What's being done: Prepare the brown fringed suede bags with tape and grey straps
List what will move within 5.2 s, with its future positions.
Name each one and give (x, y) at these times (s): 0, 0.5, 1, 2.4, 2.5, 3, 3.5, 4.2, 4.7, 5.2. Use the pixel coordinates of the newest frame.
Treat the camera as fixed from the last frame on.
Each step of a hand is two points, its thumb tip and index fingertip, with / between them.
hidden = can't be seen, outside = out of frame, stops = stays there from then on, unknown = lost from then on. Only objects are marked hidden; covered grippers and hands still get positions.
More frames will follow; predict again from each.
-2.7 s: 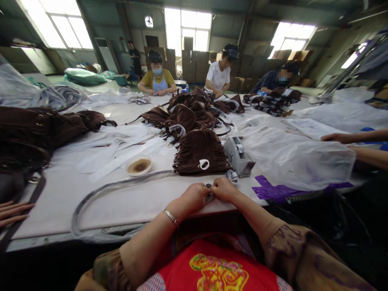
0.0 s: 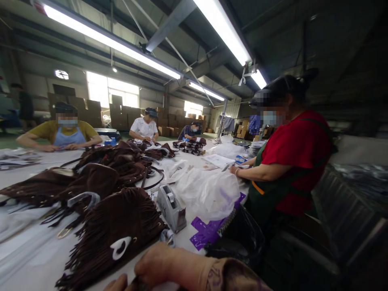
right hand: (138, 285)/(141, 280) (138, 290)/(142, 286) (142, 281)/(142, 277) (141, 280)/(142, 280) (141, 283)/(139, 287) (145, 280)/(144, 287) (145, 279)/(148, 279) (142, 286)/outside (143, 280)/(140, 285) (141, 282)/(139, 285)

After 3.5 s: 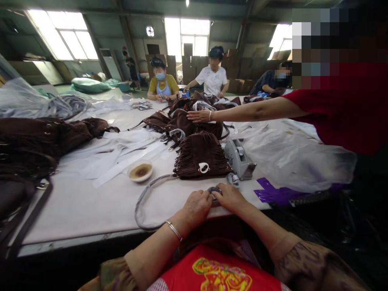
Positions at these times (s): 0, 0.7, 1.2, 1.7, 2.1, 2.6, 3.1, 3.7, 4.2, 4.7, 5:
grey plastic-wrapped strap: (139, 212) (142, 216) (149, 209) (156, 210) (162, 209) (204, 188) (206, 187) (207, 191) (204, 199) (207, 203) (207, 205)
left hand: (210, 204)/(211, 203) (209, 208)/(210, 202) (209, 204)/(211, 200) (208, 205)/(210, 201) (206, 204)/(209, 200) (201, 197)/(209, 196) (199, 196)/(206, 194) (207, 202)/(208, 197) (177, 193)/(182, 190) (172, 184)/(174, 183) (173, 177)/(175, 178)
right hand: (215, 190)/(216, 192) (213, 192)/(207, 192) (213, 190)/(211, 192) (212, 190)/(210, 191) (210, 189)/(210, 189) (210, 187)/(212, 186) (208, 186)/(210, 184) (210, 188)/(211, 188) (210, 192)/(207, 193) (214, 196)/(210, 197) (215, 199)/(212, 200)

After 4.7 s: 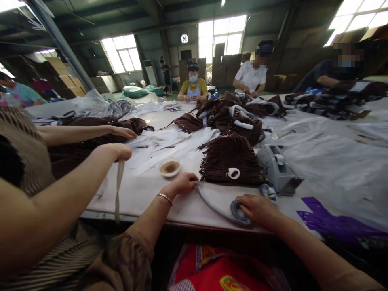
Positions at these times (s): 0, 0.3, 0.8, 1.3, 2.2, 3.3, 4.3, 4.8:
grey plastic-wrapped strap: (233, 211) (234, 213) (239, 220) (240, 219) (244, 219) (232, 202) stops
left hand: (198, 183)/(200, 183) (199, 177)/(201, 178) (204, 176)/(205, 177) (198, 172)/(199, 176) (245, 233)/(246, 224) (235, 213)/(231, 209) (228, 209)/(231, 206) (227, 204)/(230, 207)
right hand: (242, 206)/(237, 205) (244, 208)/(240, 209) (248, 216)/(244, 216) (248, 215)/(246, 217) (246, 214)/(245, 214) (233, 198)/(233, 198) (229, 198)/(231, 200) (235, 197)/(235, 195)

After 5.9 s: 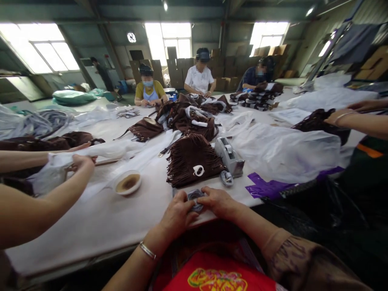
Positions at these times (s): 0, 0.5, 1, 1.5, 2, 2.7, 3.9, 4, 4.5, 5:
grey plastic-wrapped strap: (194, 200) (191, 195) (181, 191) (179, 193) stops
strip of tape: hidden hidden hidden hidden hidden hidden (208, 163) (209, 163) (209, 159) (204, 152)
left hand: (195, 213)/(197, 205) (193, 202)/(193, 204) (185, 200)/(186, 201) stops
right hand: (203, 206)/(196, 203) (212, 202)/(204, 195) (205, 157)/(211, 147) (199, 145)/(198, 147) (206, 157)/(208, 157) (206, 158)/(208, 156) (215, 168)/(213, 168) (214, 169)/(211, 168) (215, 165)/(215, 169) (206, 159)/(209, 158)

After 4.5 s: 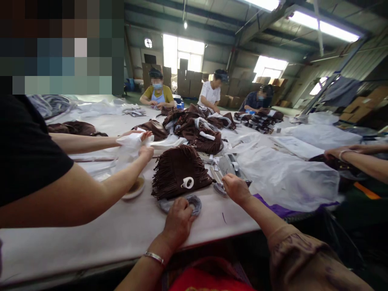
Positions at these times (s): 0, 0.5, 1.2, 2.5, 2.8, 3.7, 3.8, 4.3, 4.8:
strip of tape: (218, 174) (212, 165) (215, 212) (212, 219) (207, 212) (211, 213) (210, 214) (206, 215) (220, 181)
right hand: (224, 181)/(224, 185) (213, 173)/(215, 172) (216, 205)/(208, 193) (207, 198)/(208, 198) (210, 192)/(213, 195) (219, 236)/(218, 237) (219, 234)/(218, 235) (211, 225)/(211, 222) (229, 183)/(230, 186)

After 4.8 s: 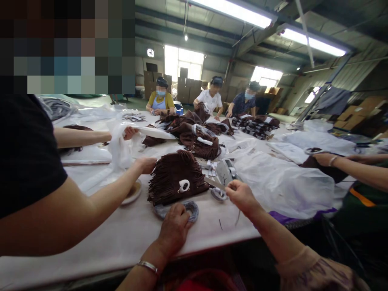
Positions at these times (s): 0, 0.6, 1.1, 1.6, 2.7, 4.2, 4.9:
grey plastic-wrapped strap: (182, 210) (184, 211) (184, 210) (190, 198) (196, 210) (198, 225) (197, 225)
brown fringed suede bag: (176, 177) (176, 177) (176, 177) (185, 176) (182, 178) stops
strip of tape: (217, 185) (221, 212) (216, 220) (211, 214) (197, 210) (199, 226) (198, 226)
left hand: (189, 220)/(190, 221) (192, 221)/(191, 220) (192, 221)/(192, 219) (189, 204)/(188, 210) (197, 217)/(195, 224) (202, 244)/(199, 242) (203, 239)/(200, 239)
right hand: (225, 187)/(226, 191) (225, 201)/(222, 199) (225, 220)/(222, 218) (216, 218)/(218, 225) (200, 216)/(196, 214) (203, 234)/(202, 238) (200, 231)/(200, 234)

